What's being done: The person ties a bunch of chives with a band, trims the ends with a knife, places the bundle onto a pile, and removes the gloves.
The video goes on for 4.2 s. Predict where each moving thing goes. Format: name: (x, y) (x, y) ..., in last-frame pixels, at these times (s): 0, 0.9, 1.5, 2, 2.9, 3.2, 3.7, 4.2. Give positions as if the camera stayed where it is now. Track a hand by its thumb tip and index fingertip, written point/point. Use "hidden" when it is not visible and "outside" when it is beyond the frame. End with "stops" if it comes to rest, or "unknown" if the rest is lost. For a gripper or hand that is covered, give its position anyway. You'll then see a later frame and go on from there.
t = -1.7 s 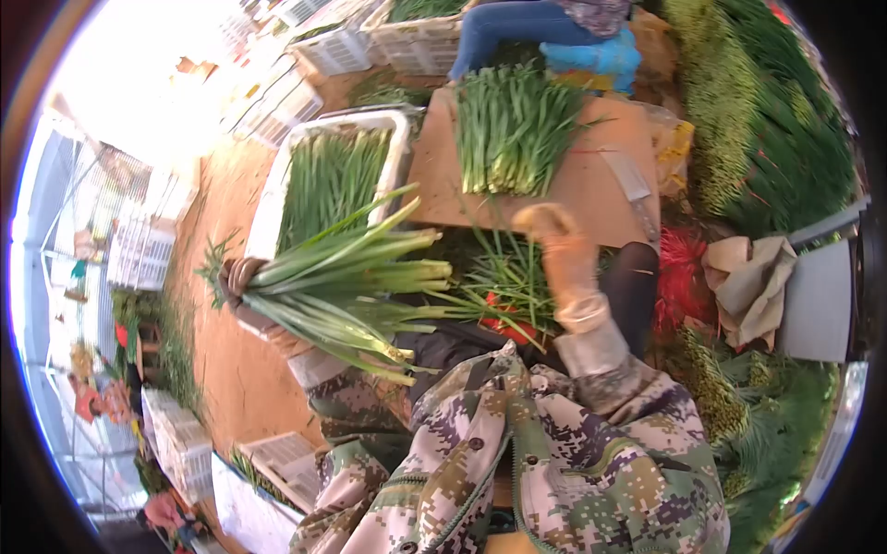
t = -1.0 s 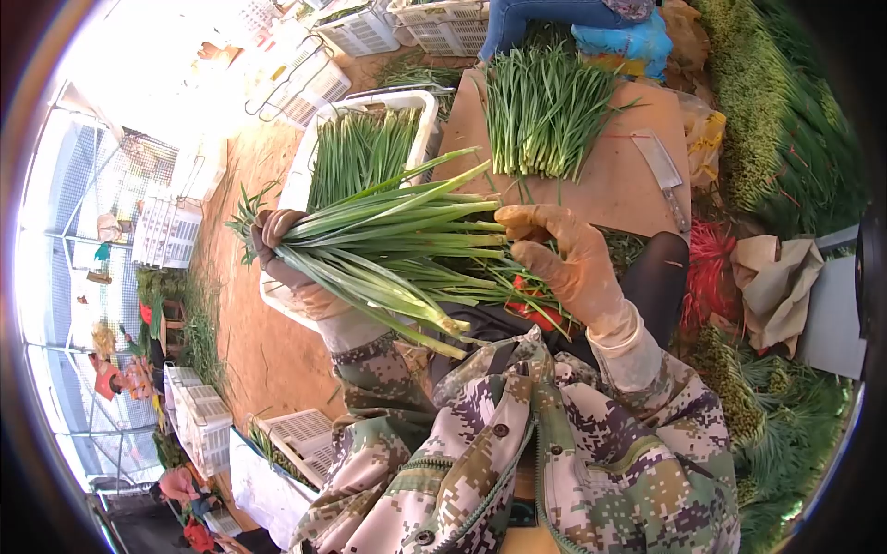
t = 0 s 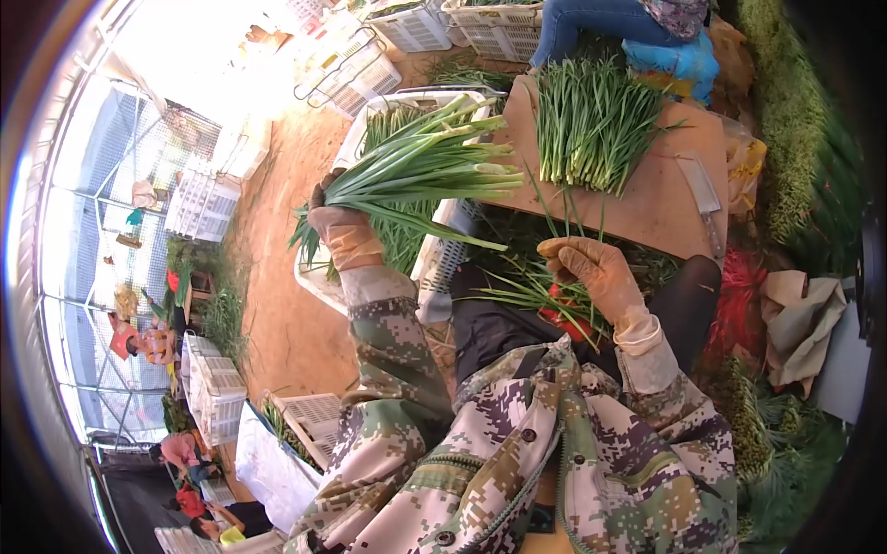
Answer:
handful of green chives: (405, 173) (410, 193) (347, 234) (382, 227) (536, 200) (563, 173) (650, 158) (660, 179)
left hand: (314, 186)/(323, 184) (308, 183)/(319, 184) (277, 204)/(289, 198) (333, 184)/(345, 184) (499, 254)/(486, 194) (558, 302)/(557, 270) (598, 304)/(587, 243) (591, 307)/(591, 278)
right hand: (561, 252)/(548, 251) (548, 220)/(543, 216) (574, 228)/(598, 225) (541, 246)/(550, 217) (501, 219)/(508, 191) (512, 229)/(520, 202) (596, 197)/(600, 186) (605, 215)/(606, 185)

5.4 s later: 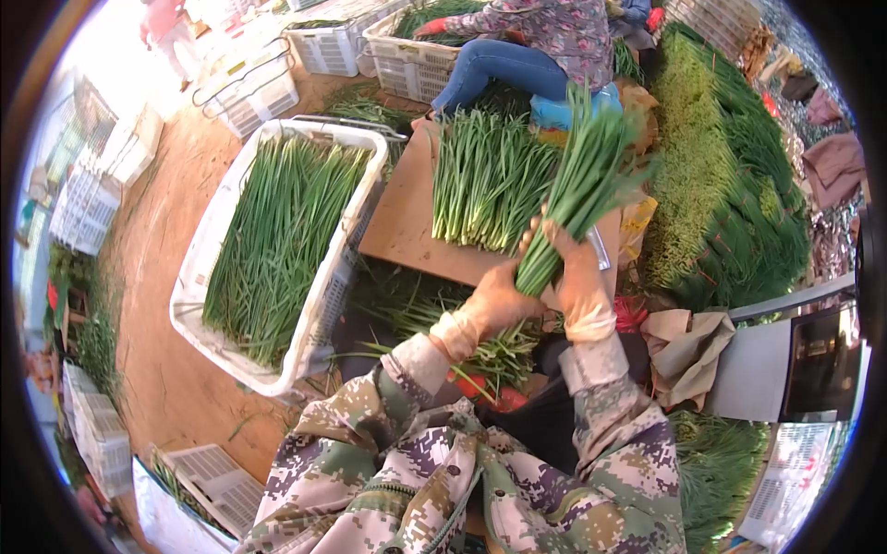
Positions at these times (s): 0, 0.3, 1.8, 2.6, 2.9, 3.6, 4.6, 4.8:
handful of green chives: (575, 194) (547, 100) hidden hidden hidden hidden hidden hidden
large bundle of chives: (488, 180) (488, 180) (514, 160) stops
left hand: (540, 306)/(535, 276) (541, 176)/(522, 163) (519, 211)/(527, 184) (423, 184)/(412, 188) (435, 191)/(424, 204) (436, 193)/(435, 195) (443, 190)/(438, 189) (439, 188)/(433, 188)
right hand: (549, 226)/(545, 213) (531, 121)/(538, 126) (555, 219)/(554, 221) (536, 200)/(530, 199) (535, 201)/(532, 208) (532, 204)/(534, 209) (533, 203)/(533, 206) (542, 189)/(540, 192)

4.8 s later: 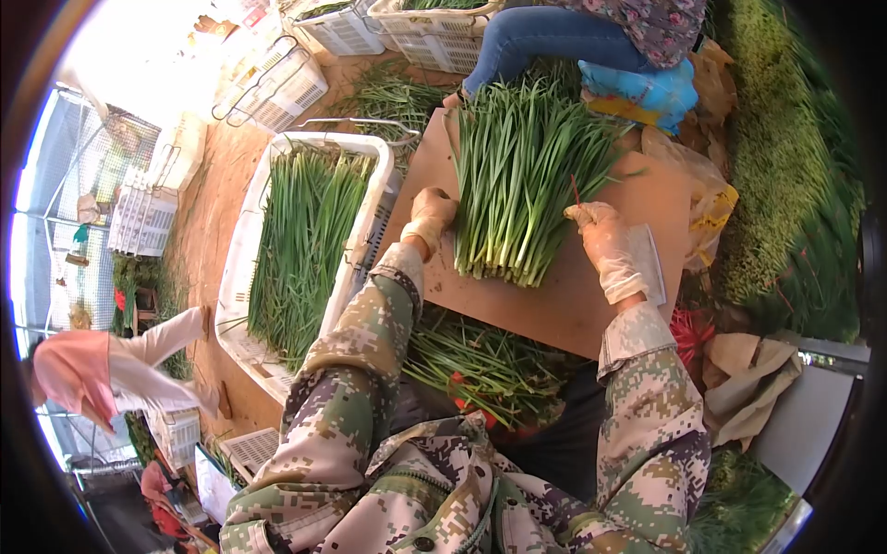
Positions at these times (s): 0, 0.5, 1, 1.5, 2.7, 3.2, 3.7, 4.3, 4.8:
large bundle of chives: (524, 180) (530, 179) (559, 223) (575, 229) (567, 223) stops
red tying band: (575, 194) (534, 180) (531, 192) (528, 206) (517, 196) (518, 196) (517, 198) stops
left hand: (453, 201)/(448, 200) (463, 172)/(459, 170) (502, 174)/(496, 174) (514, 189)/(505, 186) (499, 196)/(506, 184) (508, 196)/(510, 186) (508, 193)/(510, 189) (507, 192)/(503, 190) (504, 193)/(499, 189)
right hand: (574, 209)/(574, 211) (541, 201)/(533, 212) (487, 238)/(479, 246) (521, 226)/(516, 236) (518, 210)/(511, 224) (518, 209)/(510, 224) (518, 211)/(511, 225) stops

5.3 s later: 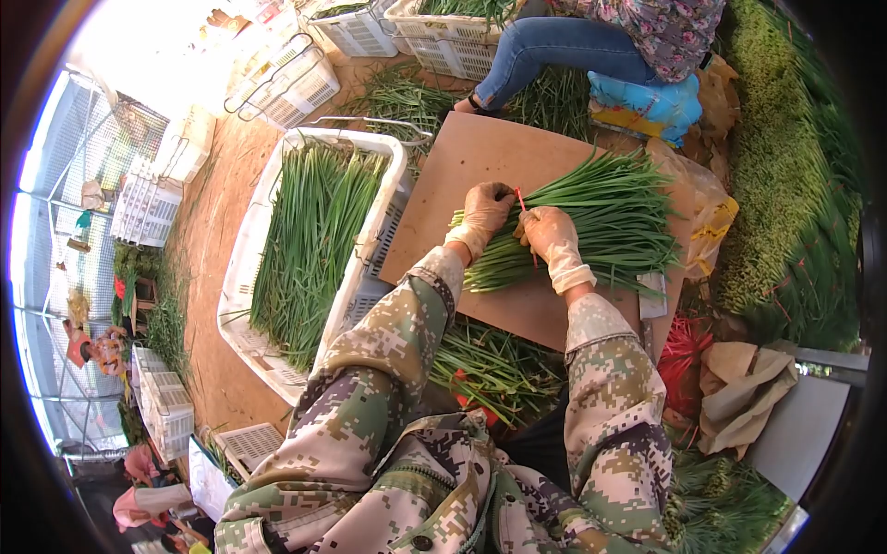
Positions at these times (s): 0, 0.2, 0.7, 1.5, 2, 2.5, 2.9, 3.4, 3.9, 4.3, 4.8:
large bundle of chives: (575, 222) (575, 223) (574, 222) (574, 224) (584, 223) (589, 228) (584, 224) (580, 224) (577, 226) (586, 227) (559, 237)
red tying band: (521, 202) (521, 203) (519, 201) (520, 205) (526, 200) (532, 210) (528, 207) (531, 239) (547, 226) (527, 222) (528, 221)
left hand: (514, 195)/(510, 192) (514, 197)/(511, 194) (514, 196)/(512, 194) (517, 206)/(519, 203) (526, 202)/(522, 206) (531, 207)/(532, 198) (527, 204)/(522, 186) (527, 204)/(523, 186) (539, 228)/(533, 215) (537, 224)/(534, 212) (351, 226)/(370, 212)
right hand: (526, 213)/(521, 230) (526, 214)/(522, 232) (524, 213)/(521, 232) (518, 216)/(522, 230) (523, 216)/(528, 223) (525, 222)/(530, 235) (523, 222)/(526, 227) (546, 262)/(554, 262) (553, 230)/(553, 225) (535, 224)/(522, 231) (549, 215)/(547, 232)

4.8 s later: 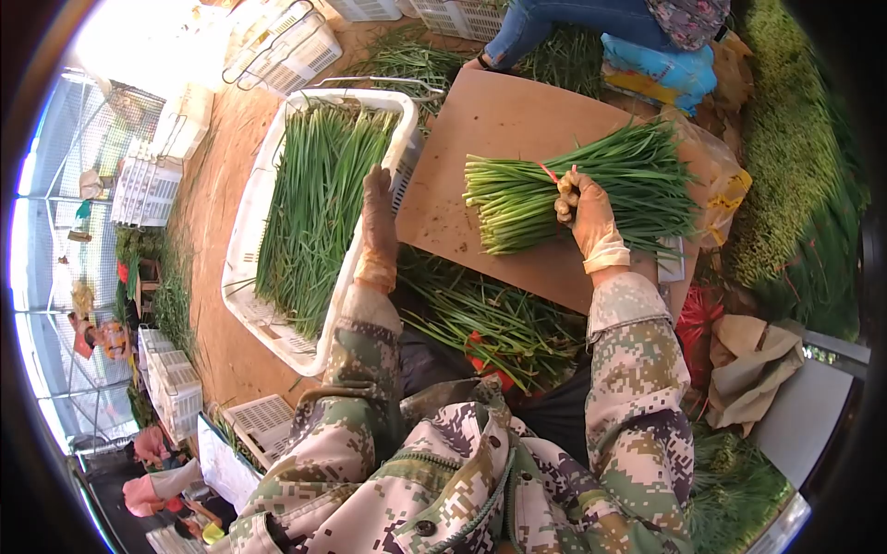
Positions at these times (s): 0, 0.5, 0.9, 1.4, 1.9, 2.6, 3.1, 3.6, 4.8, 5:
large bundle of chives: (582, 191) (593, 192) (619, 187) (624, 191) (591, 197) (598, 190) (593, 188) (586, 172) (579, 162) (581, 158)
red tying band: (550, 175) (558, 169) (575, 161) (559, 197) (545, 214) (540, 207) (539, 215) (538, 203) (548, 213) (539, 209)
left hand: (363, 180)/(382, 167) (412, 139)/(429, 132) (566, 219)/(564, 148) (553, 210)/(550, 154) (522, 205)/(528, 152) (525, 200)/(523, 162) (537, 226)/(527, 155) (515, 225)/(491, 150) (529, 181)/(519, 141) (525, 181)/(513, 142)
right hand: (572, 169)/(570, 186) (575, 167)/(571, 185) (566, 161)/(560, 186) (558, 204)/(554, 221) (546, 241)/(542, 257) (531, 216)/(536, 226) (548, 239)/(543, 261) (517, 127)/(521, 157) (544, 219)/(538, 245) (537, 219)/(538, 245)

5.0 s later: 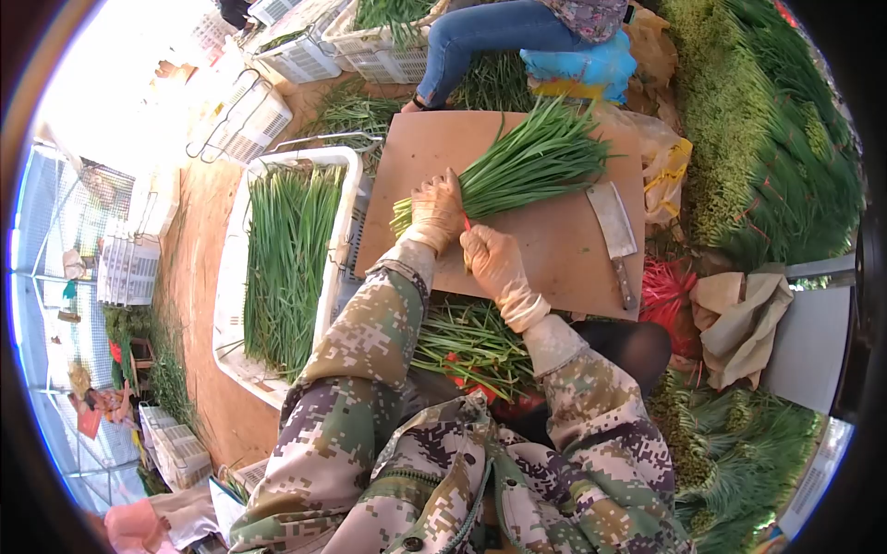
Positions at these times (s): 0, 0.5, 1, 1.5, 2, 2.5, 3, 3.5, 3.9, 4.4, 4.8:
large bundle of chives: (506, 169) (506, 168) (433, 155) (439, 128) (467, 109) (379, 213) (417, 240) (443, 240) (428, 238) stops
red tying band: (466, 222) (491, 216) (457, 175) (406, 179) (436, 249) (454, 228) (443, 238) (462, 242) hidden hidden hidden
metal cleaver: (613, 231) (613, 231) (613, 231) (613, 231) (613, 231) (615, 230) (617, 229) (633, 222) (616, 220) stops
left hand: (460, 203)/(442, 171) (472, 214)/(446, 181) (431, 174)/(437, 150) (427, 193)/(416, 128) (495, 166)/(479, 115) (278, 204)/(300, 180) (346, 266)/(358, 261) (471, 269)/(455, 193) (478, 260)/(473, 183) stops
right hand: (464, 231)/(473, 254) (536, 232)/(526, 236) (537, 189)/(529, 178) (437, 175)/(467, 94) (500, 125)/(465, 112) (585, 209)/(610, 183) (610, 270)/(630, 254) (628, 248)/(634, 245) (545, 262)/(561, 241) (514, 369)/(517, 367) (522, 282)/(536, 279)

